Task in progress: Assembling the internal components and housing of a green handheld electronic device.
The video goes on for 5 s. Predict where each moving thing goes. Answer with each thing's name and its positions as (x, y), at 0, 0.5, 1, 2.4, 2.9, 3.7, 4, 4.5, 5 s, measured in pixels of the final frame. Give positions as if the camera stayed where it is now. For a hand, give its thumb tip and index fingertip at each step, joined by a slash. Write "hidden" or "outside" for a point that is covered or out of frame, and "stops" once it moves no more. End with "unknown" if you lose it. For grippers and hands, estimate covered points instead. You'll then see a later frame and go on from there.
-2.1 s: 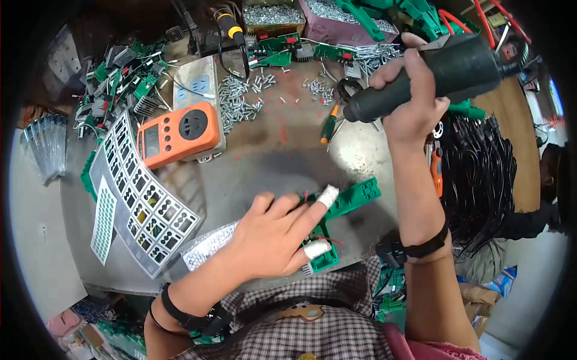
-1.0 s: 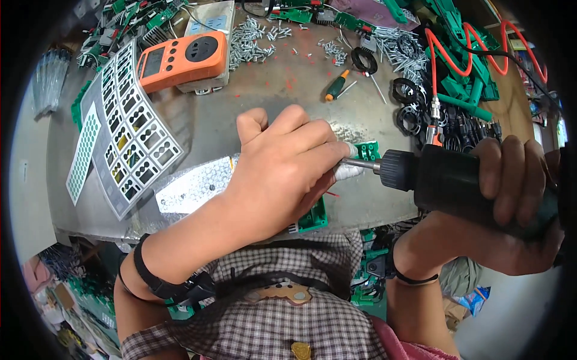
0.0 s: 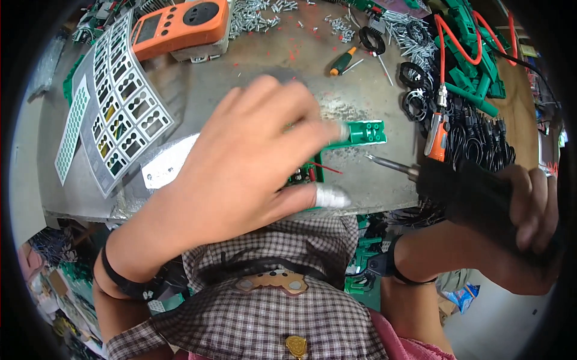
dark green electric screwdriver: (487, 207) (413, 194) (394, 198) (413, 170) (413, 170) (413, 170) (413, 170) (413, 170) (421, 206)
green device housing with circuit board and metal blade: (308, 166) (311, 162) (311, 170) (294, 157) (293, 158) (293, 149) (299, 161) stops
left hand: (301, 179)/(335, 137) (295, 142)/(325, 122) (304, 151)/(325, 131) (278, 195)/(298, 177) (273, 188)/(295, 176) (258, 184)/(303, 141) (263, 179)/(309, 131) (252, 181)/(291, 132) (265, 176)/(296, 138)
right hand: (554, 255)/(543, 243) (503, 266)/(504, 164) (439, 241)/(413, 148) (320, 197)/(331, 182) (314, 195)/(329, 189) (306, 183)/(314, 168) (384, 168)/(390, 157) (409, 174)/(426, 149) (491, 194)/(466, 122)

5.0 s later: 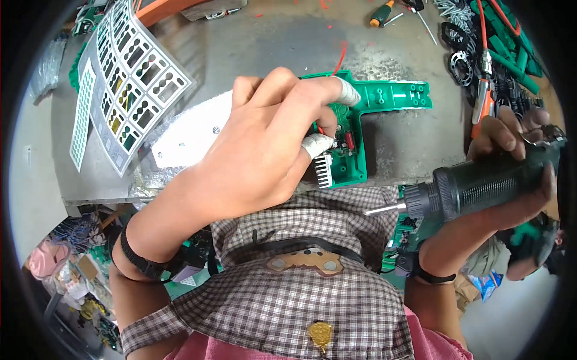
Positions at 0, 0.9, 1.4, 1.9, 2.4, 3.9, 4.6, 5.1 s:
dark green electric screwdriver: (482, 183) (436, 200) hidden (474, 136) stops
green device housing with circuit board and metal blade: (341, 121) (346, 127) (349, 126) (330, 110) (330, 110) (330, 110) (347, 115) (351, 121)
black bundled power cord: hidden hidden hidden hidden (531, 138) (460, 75) (450, 83) (452, 86)
left hand: (304, 138)/(343, 91) (308, 142)/(358, 89) (298, 144)/(354, 84) (290, 158)/(253, 66) (357, 262)/(409, 170) (310, 150)/(331, 96) (339, 78)/(337, 36) (362, 118)/(402, 57)

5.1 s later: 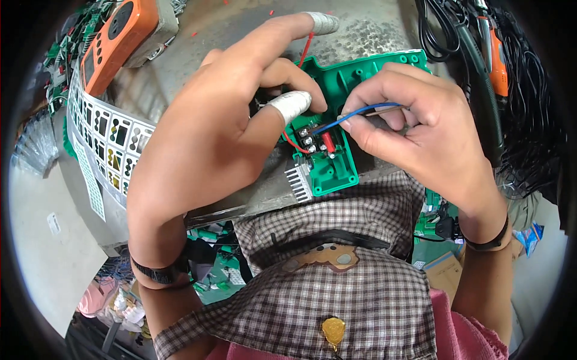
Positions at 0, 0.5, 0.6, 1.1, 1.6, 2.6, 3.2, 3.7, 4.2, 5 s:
dark green electric screwdriver: (478, 81) (478, 81) (478, 81) (527, 94) (447, 183) (509, 74) (482, 82) stops
green device housing with circuit board and metal blade: (317, 117) (321, 115) (323, 117) (318, 120) (332, 121) (311, 118) stops
black bundled power cord: (436, 31) (446, 29) (453, 28) (415, 8) (414, 3) (435, 9) (447, 5) outside outside outside
left hand: (320, 117)/(352, 16) (294, 109)/(338, 24) (298, 111)/(346, 26) (304, 107)/(312, 95) (310, 96)/(350, 46) (315, 78)/(319, 30) (297, 94)/(302, 44) (290, 61)/(292, 44) (299, 73)/(304, 47) (276, 92)/(290, 82)
right hand: (358, 129)/(361, 113) (354, 122)/(359, 108) (354, 128)/(361, 110) (519, 109)/(523, 88) unknown

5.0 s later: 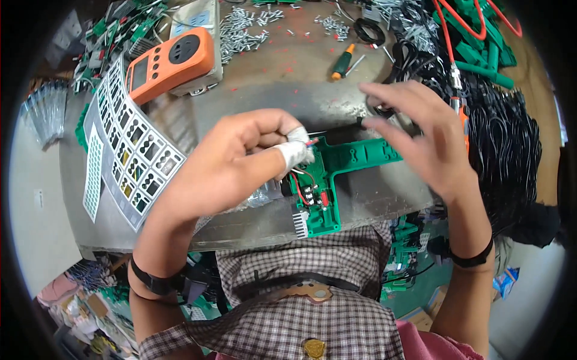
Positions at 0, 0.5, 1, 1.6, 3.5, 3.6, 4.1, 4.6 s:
dark green electric screwdriver: (437, 157) (437, 157) (437, 157) (437, 157) (437, 157) (437, 157) (477, 214) (346, 265)
black bundled power cord: (404, 76) (379, 86) (379, 96) stops
left hand: (296, 157)/(305, 151) (298, 170)/(317, 150) (294, 176)/(309, 158) (298, 192)/(320, 172) (275, 196)/(308, 155) (277, 196)/(308, 155) (279, 190)/(323, 160) (290, 189)/(327, 141)
right hand: (365, 126)/(361, 100) (337, 169)/(341, 167) (340, 165)/(347, 159) (341, 171)/(338, 182) (416, 162)/(432, 143) (437, 158)/(454, 138) (501, 193)/(486, 142) (542, 288)/(487, 126)

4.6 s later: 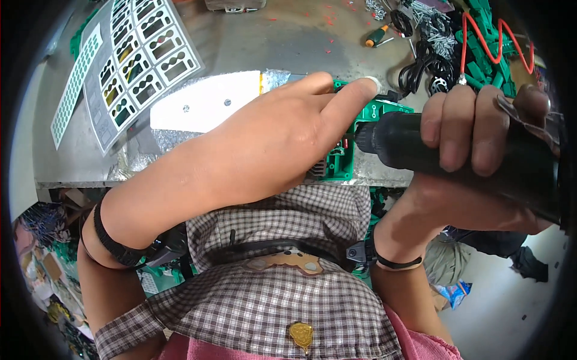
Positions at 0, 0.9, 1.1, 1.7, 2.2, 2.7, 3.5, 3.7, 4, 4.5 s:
dark green electric screwdriver: (464, 157) (454, 136) (452, 133) (459, 127) (459, 126) (528, 145) (437, 140) stops
green device housing with circuit board and metal blade: (341, 133) (340, 132) (340, 136) (340, 131) (333, 132) (342, 136) (314, 123) (314, 123) (320, 128) (314, 131)
black bundled power cord: (415, 72) (415, 72) (415, 72) (415, 72) (415, 72) (415, 72) (415, 72) (428, 63) (437, 65) (425, 76)
left hand: (310, 130)/(374, 86) (302, 128)/(368, 79) (311, 125)/(374, 94) (318, 129)/(365, 88) (304, 132)/(355, 88) (312, 140)/(378, 77) (259, 153)/(273, 60) (307, 71)/(313, 33) (355, 86)/(338, 77) (329, 83)/(333, 63)
right hand: (553, 225)/(535, 80) (539, 214)/(510, 70) (531, 220)/(513, 76) (529, 215)/(499, 52) (538, 221)/(496, 46) (556, 161)/(459, 74) (448, 158)/(460, 134) (405, 110)/(396, 83) (427, 134)/(415, 103) (339, 145)/(332, 123)

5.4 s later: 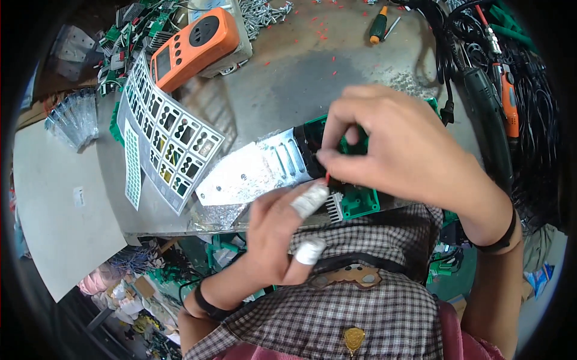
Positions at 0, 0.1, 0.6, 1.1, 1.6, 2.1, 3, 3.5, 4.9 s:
green device housing with circuit board and metal blade: (341, 162) (342, 160) (345, 161) (333, 154) (348, 164) (349, 162) (343, 164) (336, 164) (362, 160)
left hand: (315, 237)/(316, 189) (339, 237)/(335, 183) (338, 227)/(346, 190) (308, 198)/(262, 117) (354, 167)/(368, 118) (335, 163)/(364, 144) (326, 157)/(346, 134) (326, 162)/(349, 139) (300, 191)/(279, 112)
right hand: (333, 156)/(345, 140) (341, 139)/(349, 126) (338, 153)/(340, 147) (413, 126)/(397, 86) (457, 128)/(453, 111) (456, 133)/(450, 108) unknown

